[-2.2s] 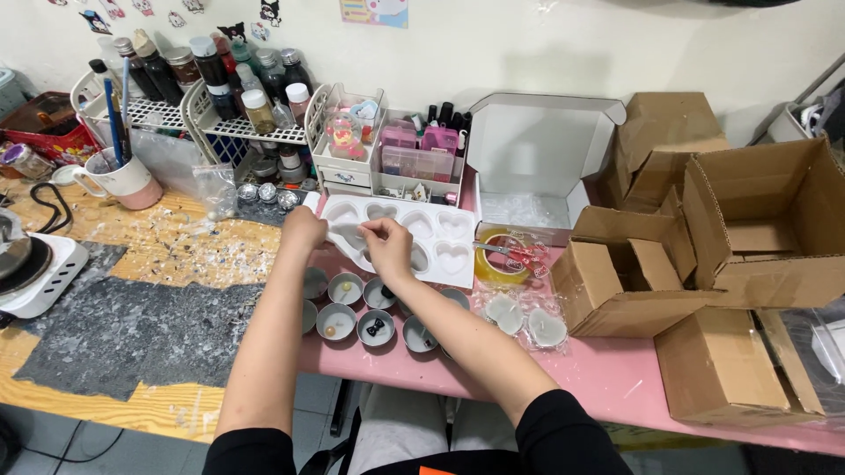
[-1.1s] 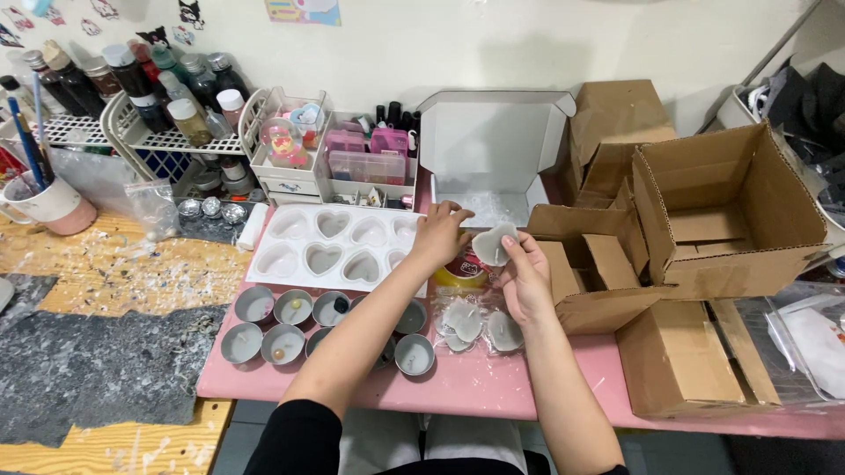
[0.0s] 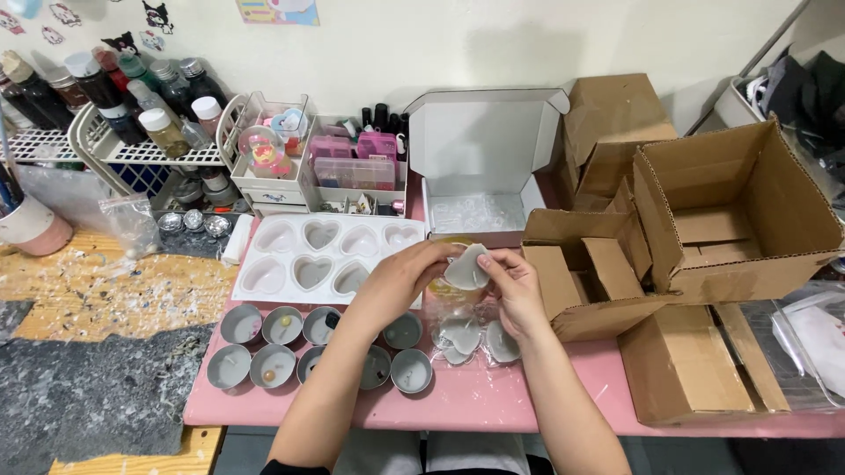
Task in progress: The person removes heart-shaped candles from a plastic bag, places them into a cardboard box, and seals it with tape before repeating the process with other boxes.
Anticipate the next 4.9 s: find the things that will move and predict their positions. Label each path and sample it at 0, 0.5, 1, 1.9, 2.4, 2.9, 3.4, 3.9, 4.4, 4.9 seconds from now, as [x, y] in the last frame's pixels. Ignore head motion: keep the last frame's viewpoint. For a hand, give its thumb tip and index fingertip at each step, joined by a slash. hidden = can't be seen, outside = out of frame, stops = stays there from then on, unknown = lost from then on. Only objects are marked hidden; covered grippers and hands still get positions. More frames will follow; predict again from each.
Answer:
gray heart-shaped candle: [466, 269] [468, 266] [473, 267] [472, 267] [476, 268] [463, 274] [454, 283] [455, 285] [456, 280] [450, 279]
small clear plastic bag: [452, 290] [448, 292] [447, 286] [447, 300] [450, 303] [449, 302] [448, 301] [445, 302] [438, 304] [426, 308]
left hand: [447, 269]/[458, 250] [442, 271]/[446, 256] [444, 268]/[435, 257] [448, 283]/[443, 269] [448, 301]/[448, 287] [444, 300]/[446, 291] [439, 299]/[441, 290] [442, 299]/[440, 290] [443, 299]/[444, 288] [440, 287]/[438, 276]
right hand: [486, 259]/[481, 259] [486, 256]/[477, 256] [487, 252]/[474, 256] [486, 252]/[471, 253] [496, 257]/[489, 253] [473, 267]/[470, 257] [465, 277]/[458, 268] [467, 283]/[462, 274] [466, 276]/[461, 269] [464, 279]/[456, 269]

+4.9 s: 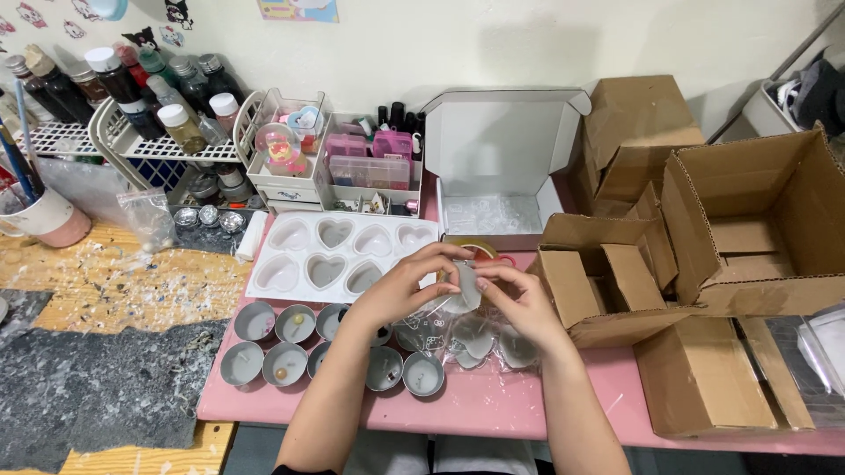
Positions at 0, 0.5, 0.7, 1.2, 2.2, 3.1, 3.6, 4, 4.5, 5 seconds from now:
gray heart-shaped candle: [467, 285] [465, 287] [466, 288] [472, 288] [470, 291] [462, 307] [462, 304] [467, 304] [462, 295] [464, 294]
small clear plastic bag: [442, 314] [463, 300] [464, 301] [470, 302] [469, 303] [466, 302] [465, 302] [467, 301] [464, 293] [465, 292]
left hand: [457, 294]/[456, 282] [457, 276]/[467, 255] [456, 280]/[466, 262] [459, 288]/[462, 271] [468, 293]/[468, 281] [457, 280]/[459, 268] [459, 273]/[463, 265] [448, 267]/[458, 263] [441, 271]/[459, 266] [459, 272]/[449, 254]
right hand: [481, 286]/[473, 275] [491, 277]/[480, 271] [489, 280]/[478, 270] [488, 280]/[492, 266] [488, 283]/[493, 265] [488, 282]/[481, 275] [491, 279]/[485, 264] [500, 280]/[494, 269] [504, 278]/[491, 272] [491, 277]/[495, 265]

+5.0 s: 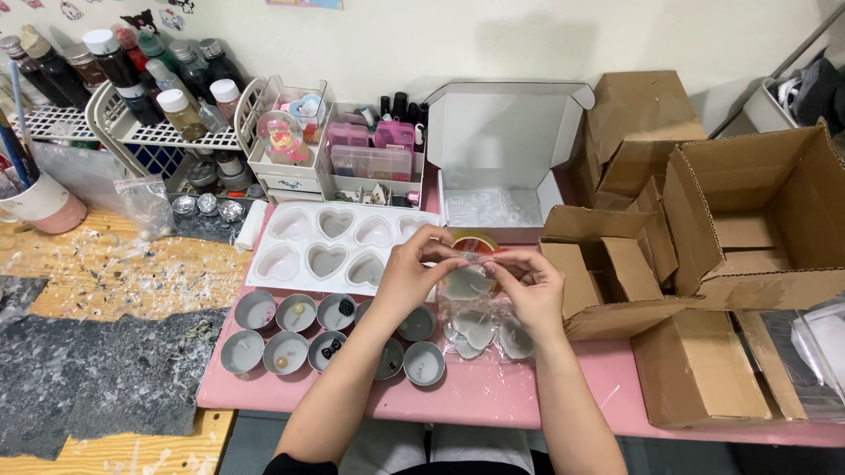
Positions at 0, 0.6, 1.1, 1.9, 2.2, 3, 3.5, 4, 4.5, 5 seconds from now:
gray heart-shaped candle: [466, 282] [473, 316] [503, 343] [514, 343] [518, 342] hidden hidden hidden hidden hidden
small clear plastic bag: [467, 281] [472, 312] [503, 336] [516, 336] [516, 336] hidden hidden hidden hidden hidden
small brown cardboard box: [602, 278] [602, 278] [602, 278] [602, 278] [602, 278] [586, 275] [533, 241] [453, 235] [433, 243] [436, 222]
left hand: [461, 260]/[452, 243] [468, 274]/[471, 263] [480, 333]/[482, 306] [469, 362]/[482, 331] [465, 364]/[479, 327] [547, 342]/[525, 283] [478, 257]/[415, 229] [365, 231]/[309, 221] [355, 243]/[339, 249] [390, 248]/[348, 171]
right hand: [492, 267]/[496, 254] [463, 342]/[473, 278] [527, 365]/[520, 328] [494, 371]/[511, 332] [510, 377]/[535, 348] [598, 363]/[610, 377] [567, 357]/[590, 373] [531, 318]/[605, 293] [505, 260]/[509, 228] [507, 249]/[489, 257]

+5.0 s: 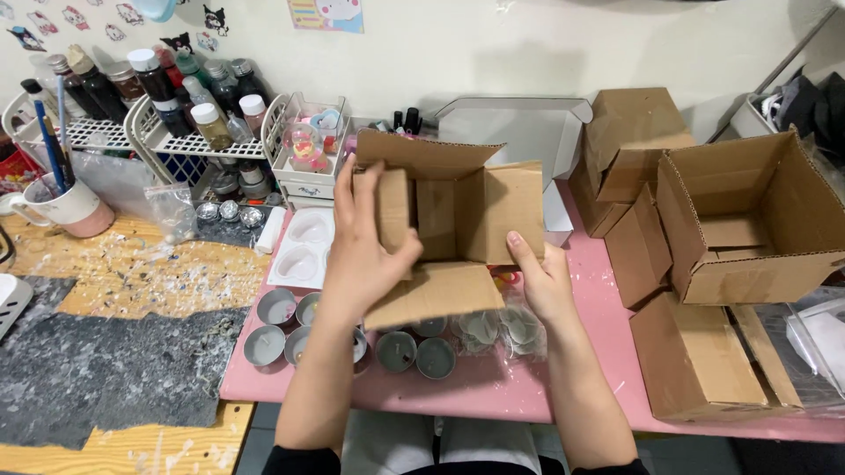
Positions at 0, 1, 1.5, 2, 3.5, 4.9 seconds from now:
gray heart-shaped candle: hidden hidden hidden hidden [585, 257] [574, 300]
small clear plastic bag: hidden hidden hidden hidden [586, 256] [574, 295]
small brown cardboard box: [446, 224] [610, 303] [633, 328] [619, 296] [585, 283] [593, 281]
left hand: [411, 233]/[378, 163] [564, 351]/[573, 236] [586, 292]/[614, 251] [592, 315]/[574, 282] [537, 267]/[524, 247] [437, 385]/[432, 332]
right hand: [514, 239]/[497, 249] [718, 360]/[710, 336] [660, 394]/[678, 382] [630, 383]/[631, 373] [609, 244]/[609, 239] [586, 327]/[574, 311]

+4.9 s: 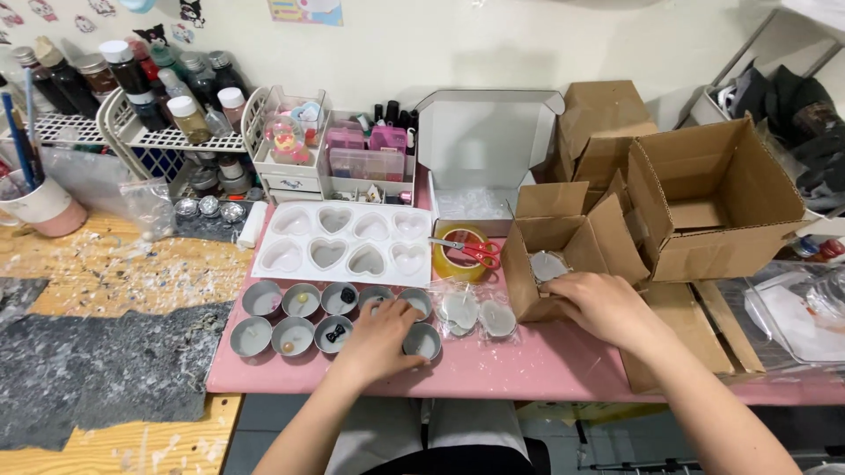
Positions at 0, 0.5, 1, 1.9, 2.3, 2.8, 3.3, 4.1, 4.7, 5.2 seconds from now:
small brown cardboard box: [565, 261] [564, 280] stops
round gray tin candle: [421, 343] [427, 347] [566, 254] [541, 295] [541, 298] stops
round gray tin candle: [416, 302] [416, 302] [416, 302] [416, 302] [416, 302] [406, 318] [411, 324] [517, 262] [568, 295] [575, 302]
left hand: [421, 365]/[415, 315] [419, 367]/[432, 321] [565, 276]/[576, 226] [541, 325]/[519, 276] [545, 329]/[516, 278] [532, 308]/[519, 276] [543, 328]/[519, 277] [544, 341]/[514, 277] [544, 333]/[521, 284] [542, 330]/[520, 286]
right hand: [560, 304]/[549, 290] [551, 316]/[548, 291] [579, 255]/[559, 247] [548, 293]/[544, 284] [502, 244]/[508, 251] [421, 334]/[406, 303] [424, 342]/[412, 305] [517, 290]/[510, 235] [583, 299]/[567, 286] [572, 273]/[567, 246]

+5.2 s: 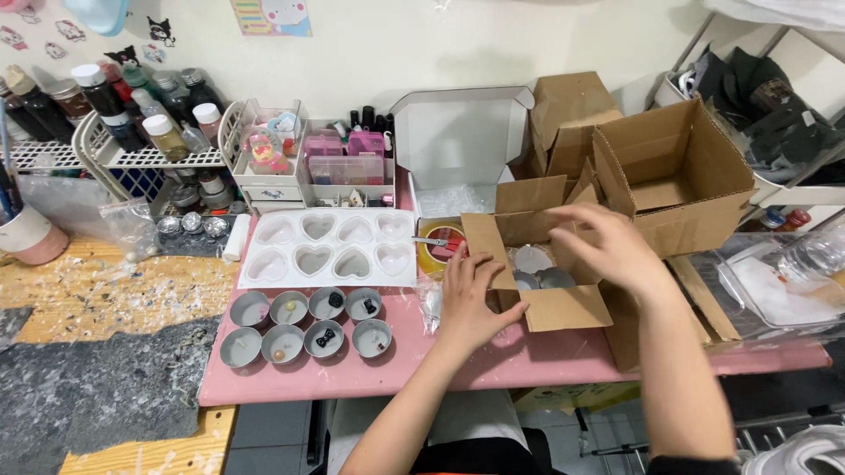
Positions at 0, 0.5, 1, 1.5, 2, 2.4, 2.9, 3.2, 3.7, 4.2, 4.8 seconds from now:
small brown cardboard box: [541, 260] [547, 257] [550, 251] [543, 243] [537, 240] [531, 248] [533, 255] [525, 256] stops
left hand: [525, 309]/[501, 268] [507, 279]/[487, 245] [536, 270]/[499, 242] [530, 267]/[504, 221] [497, 236]/[490, 192] [486, 233]/[491, 164] [524, 260]/[512, 238] [521, 265]/[510, 245] [514, 239]/[473, 193] [535, 268]/[524, 241] [517, 268]/[506, 224]
right hand: [549, 251]/[543, 226] [591, 287]/[618, 257] [595, 276]/[615, 251] [575, 269]/[604, 254] [565, 263]/[604, 252] [570, 269]/[600, 236] [574, 271]/[598, 245] [570, 276]/[574, 242] [563, 277]/[561, 248] [564, 264]/[571, 243] [534, 278]/[530, 245]

